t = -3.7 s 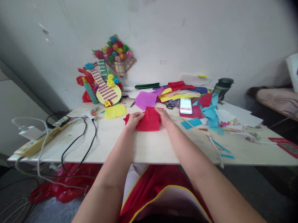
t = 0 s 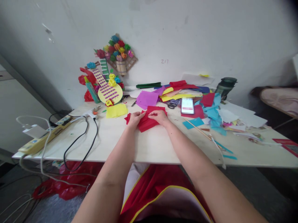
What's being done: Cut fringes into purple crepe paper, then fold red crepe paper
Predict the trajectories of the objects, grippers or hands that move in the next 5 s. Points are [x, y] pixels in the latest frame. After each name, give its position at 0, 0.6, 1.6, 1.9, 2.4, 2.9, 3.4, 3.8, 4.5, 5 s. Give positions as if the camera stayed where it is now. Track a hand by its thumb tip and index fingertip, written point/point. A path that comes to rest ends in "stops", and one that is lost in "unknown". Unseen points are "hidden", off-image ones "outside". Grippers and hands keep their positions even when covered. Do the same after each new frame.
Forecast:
left hand: [146, 113]/[143, 117] [148, 115]/[145, 117] [147, 112]/[145, 117] [149, 114]/[146, 118] [148, 112]/[145, 117] [145, 111]/[143, 115] [147, 113]/[145, 117] [150, 115]/[147, 116] [149, 115]/[148, 116] [150, 118]/[149, 118]
right hand: [149, 116]/[149, 116] [149, 113]/[152, 118] [149, 116]/[151, 119] [149, 117]/[153, 120] [148, 116]/[154, 119] [149, 116]/[152, 117] stops

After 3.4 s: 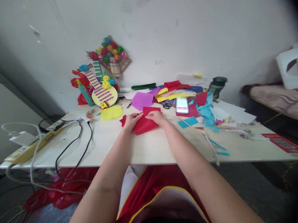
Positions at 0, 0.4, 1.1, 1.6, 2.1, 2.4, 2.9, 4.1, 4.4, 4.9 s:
red crepe paper sheet: [144, 125] [145, 125] [145, 125] [144, 124] [145, 124] [145, 126] [145, 125] [144, 119] [142, 117] [144, 116]
left hand: [142, 115]/[140, 118] [145, 116]/[142, 118] [144, 117]/[143, 117] [145, 119]/[144, 119] [146, 122]/[145, 122] [148, 125]/[146, 126] [146, 122]/[144, 124] [139, 113]/[140, 113] [136, 111]/[136, 111] [139, 116]/[137, 115]
right hand: [145, 117]/[148, 118] [145, 117]/[148, 118] [145, 117]/[148, 118] [145, 117]/[147, 118] [145, 117]/[144, 116] [143, 118]/[144, 119] [144, 114]/[146, 116] [147, 109]/[146, 114] [144, 113]/[144, 113] [148, 111]/[150, 114]

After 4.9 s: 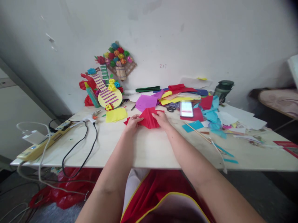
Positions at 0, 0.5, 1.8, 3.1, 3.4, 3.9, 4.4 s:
red crepe paper sheet: [149, 119] [148, 122] [146, 124] [146, 124] [147, 124] [149, 126] [149, 127]
right hand: [152, 114]/[154, 117] [150, 116]/[156, 118] [149, 118]/[147, 115] [151, 119]/[147, 119] [152, 118]/[147, 119] [148, 117]/[152, 121] [148, 118]/[151, 122]

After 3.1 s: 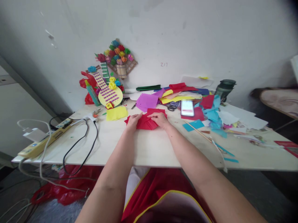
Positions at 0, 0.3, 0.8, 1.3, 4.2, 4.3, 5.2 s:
red crepe paper sheet: [147, 123] [147, 123] [149, 125] [149, 125] [146, 115] stops
right hand: [152, 118]/[147, 117] [152, 117]/[148, 117] [149, 116]/[152, 120] [149, 117]/[151, 120] [146, 119]/[150, 120] [146, 119]/[151, 120] [146, 121]/[156, 120]

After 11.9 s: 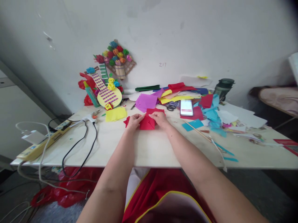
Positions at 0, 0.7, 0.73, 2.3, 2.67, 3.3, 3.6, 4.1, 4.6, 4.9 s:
left hand: [145, 115]/[142, 119] [146, 116]/[143, 119] [146, 116]/[143, 119] [143, 114]/[141, 118] [144, 116]/[142, 120] [143, 116]/[141, 110] [144, 118]/[145, 114] [141, 114]/[139, 108] [144, 118]/[145, 115] [144, 119]/[145, 114]
right hand: [149, 115]/[152, 119] [148, 116]/[151, 120] [148, 116]/[151, 120] [151, 111]/[153, 117] [149, 115]/[151, 119] [150, 115]/[150, 110] [151, 115]/[148, 112] [150, 118]/[147, 116] stops

